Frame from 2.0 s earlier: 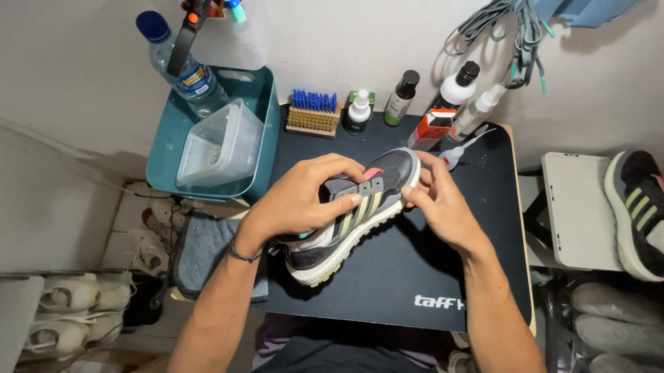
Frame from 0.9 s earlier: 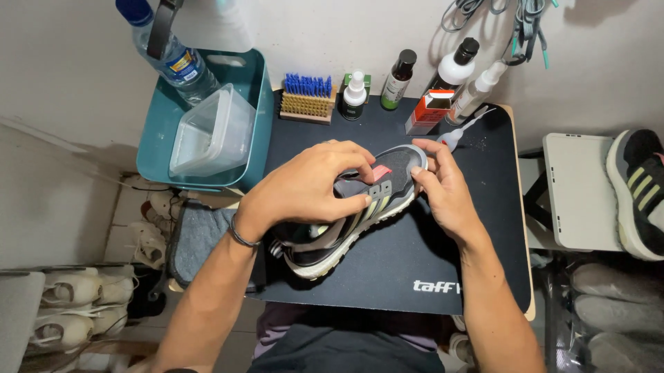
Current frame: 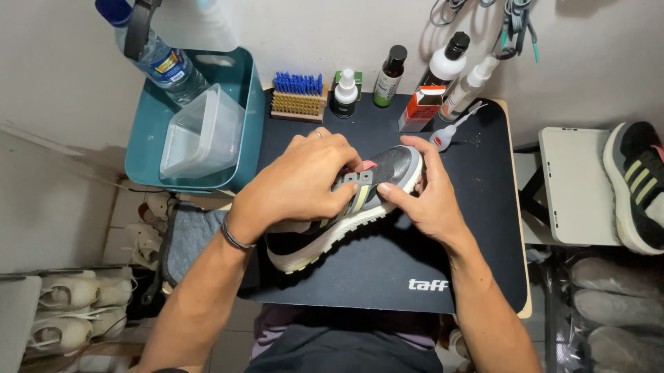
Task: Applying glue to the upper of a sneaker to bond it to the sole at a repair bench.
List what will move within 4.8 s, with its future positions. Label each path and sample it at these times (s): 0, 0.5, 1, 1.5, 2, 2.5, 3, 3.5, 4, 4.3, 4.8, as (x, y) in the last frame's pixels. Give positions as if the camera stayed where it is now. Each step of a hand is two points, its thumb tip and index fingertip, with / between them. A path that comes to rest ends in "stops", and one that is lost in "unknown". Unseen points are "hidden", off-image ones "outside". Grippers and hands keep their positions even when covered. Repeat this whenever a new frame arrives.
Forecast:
black and grey sneaker with pale yellow stripes: (347, 210) (344, 207) (341, 205) (339, 203) (340, 204) (339, 202) stops
small white glue bottle with long thin nozzle: (443, 137) (443, 137) (443, 137) (443, 137) (442, 134) (448, 176) (451, 181) (447, 181) (438, 187) (435, 186) (451, 184)
left hand: (354, 189)/(353, 178) (359, 175)/(358, 174) (356, 170)/(356, 172) (356, 167)/(357, 169) (358, 166)/(359, 172) (359, 171)/(360, 175) (361, 169)/(362, 173) (361, 170)/(362, 174) (361, 162)/(362, 169) (361, 171)/(360, 175) (365, 168)/(361, 173)
right hand: (382, 189)/(404, 141) (378, 185)/(405, 142) (374, 183)/(405, 138) (438, 157)/(434, 159) (437, 140)/(448, 137) (437, 182)/(442, 167) (446, 194)/(452, 168) (444, 198)/(445, 169) (451, 190)/(436, 173) (449, 190)/(439, 170) (460, 191)/(452, 175)

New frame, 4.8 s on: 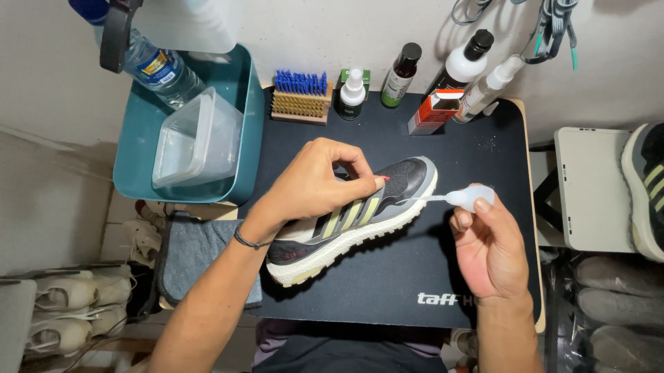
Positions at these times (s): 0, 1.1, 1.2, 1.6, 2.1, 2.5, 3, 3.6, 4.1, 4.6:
small white glue bottle with long thin nozzle: (469, 197) (480, 189) (482, 189) (478, 188) stops
right hand: (479, 205)/(470, 187) (488, 192)/(493, 176) (490, 192)/(495, 176) (486, 191)/(490, 175) (483, 191)/(489, 176) stops

